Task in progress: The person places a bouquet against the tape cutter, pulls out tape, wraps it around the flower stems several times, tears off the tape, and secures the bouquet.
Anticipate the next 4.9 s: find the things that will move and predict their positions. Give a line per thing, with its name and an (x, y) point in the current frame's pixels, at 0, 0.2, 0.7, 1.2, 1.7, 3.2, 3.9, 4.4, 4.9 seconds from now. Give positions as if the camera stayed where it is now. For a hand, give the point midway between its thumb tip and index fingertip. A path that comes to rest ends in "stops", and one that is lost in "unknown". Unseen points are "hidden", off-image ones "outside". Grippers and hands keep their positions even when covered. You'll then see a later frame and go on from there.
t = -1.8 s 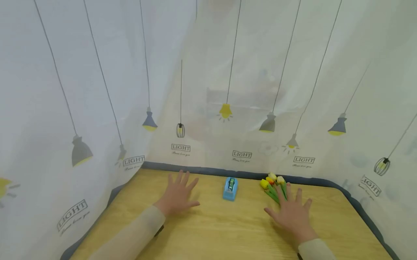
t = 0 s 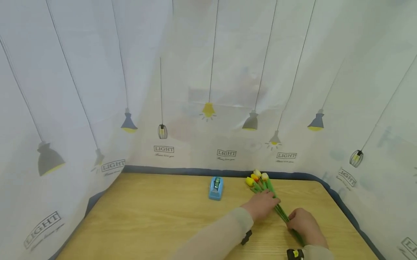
tulip bouquet: (272, 197) (273, 197) (269, 200) (269, 201) (266, 198) (190, 201) (188, 205) (188, 208) (190, 213)
left hand: (274, 200) (274, 200) (273, 205) (272, 207) (275, 204) (207, 199) (204, 203) (204, 207) (207, 210)
right hand: (286, 219) (286, 220) (287, 224) (286, 225) (284, 221) (224, 207) stops

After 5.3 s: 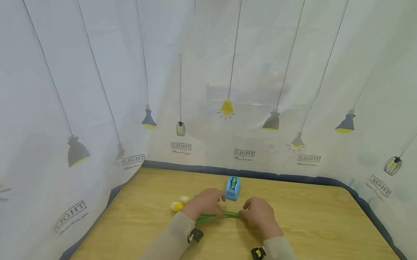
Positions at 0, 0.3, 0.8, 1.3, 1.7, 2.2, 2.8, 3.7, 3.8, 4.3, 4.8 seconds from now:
left hand: (224, 205) (223, 189) (224, 187) stops
right hand: (240, 207) (240, 199) (234, 188) (231, 187) (230, 187) (230, 188) (231, 186) (233, 187) (233, 188) (234, 193) (233, 198)

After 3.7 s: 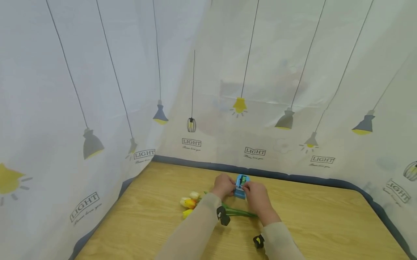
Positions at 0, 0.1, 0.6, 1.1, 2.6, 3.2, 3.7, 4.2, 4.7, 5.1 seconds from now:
left hand: (235, 184) (235, 184) (235, 184) (235, 184) (236, 184) (236, 183) (235, 184) (235, 184) (236, 186) (234, 200)
right hand: (242, 186) (243, 187) (244, 192) (242, 197) (241, 211) (241, 214) (241, 217) (244, 228) (251, 208) (249, 209)

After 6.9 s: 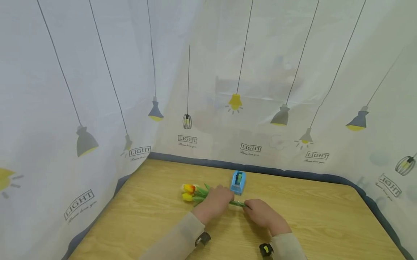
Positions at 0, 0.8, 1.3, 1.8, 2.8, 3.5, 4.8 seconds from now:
tulip bouquet: (214, 197) (216, 188) (215, 186) (214, 186) (213, 188) stops
left hand: (229, 198) (234, 209) (235, 200) (231, 185) (230, 188) stops
right hand: (244, 206) (247, 200) (245, 199) stops

